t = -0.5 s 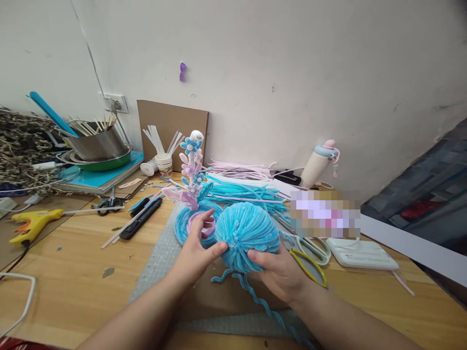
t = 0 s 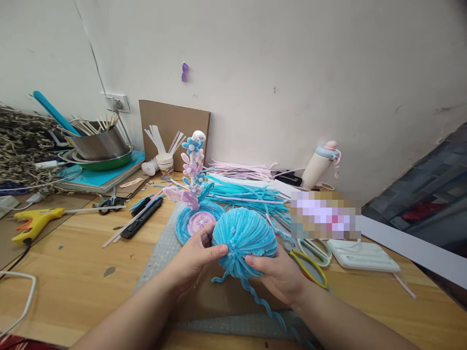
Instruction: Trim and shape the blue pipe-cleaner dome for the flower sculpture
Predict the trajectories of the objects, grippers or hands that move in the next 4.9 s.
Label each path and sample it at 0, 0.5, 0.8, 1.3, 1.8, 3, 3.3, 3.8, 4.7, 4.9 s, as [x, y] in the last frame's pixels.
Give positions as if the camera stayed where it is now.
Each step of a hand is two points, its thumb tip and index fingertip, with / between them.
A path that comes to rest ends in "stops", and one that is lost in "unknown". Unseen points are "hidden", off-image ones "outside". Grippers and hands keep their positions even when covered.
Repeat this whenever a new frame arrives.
blue pipe-cleaner dome: [244, 241] [243, 242] [239, 241] [235, 249] [239, 265] [237, 254] [230, 245] [225, 245] [253, 217] [235, 234]
left hand: [229, 246]/[233, 225] [229, 241]/[228, 225] [229, 238]/[226, 223] [227, 239]/[222, 214] [223, 239]/[232, 223] [220, 238]/[234, 234] [220, 241]/[232, 229] [222, 239]/[232, 225] [211, 222]/[217, 217] [212, 225]/[221, 221]
right hand: [248, 258]/[241, 234] [245, 259]/[242, 236] [243, 252]/[237, 232] [247, 242]/[233, 229] [255, 227]/[230, 237] [255, 226]/[247, 213] [257, 226]/[253, 216] [247, 247]/[240, 232] [274, 198]/[265, 197] [255, 208]/[245, 212]

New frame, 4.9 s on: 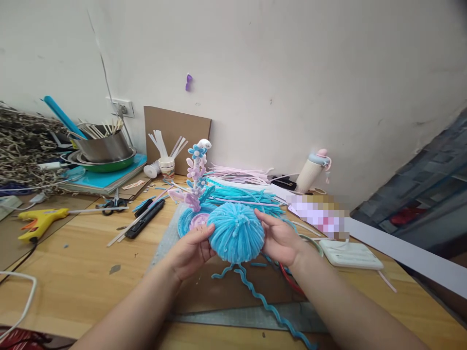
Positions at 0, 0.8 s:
left hand: [216, 224]/[223, 220] [224, 237]/[230, 228]
right hand: [254, 208]/[245, 212] [263, 208]/[254, 208]

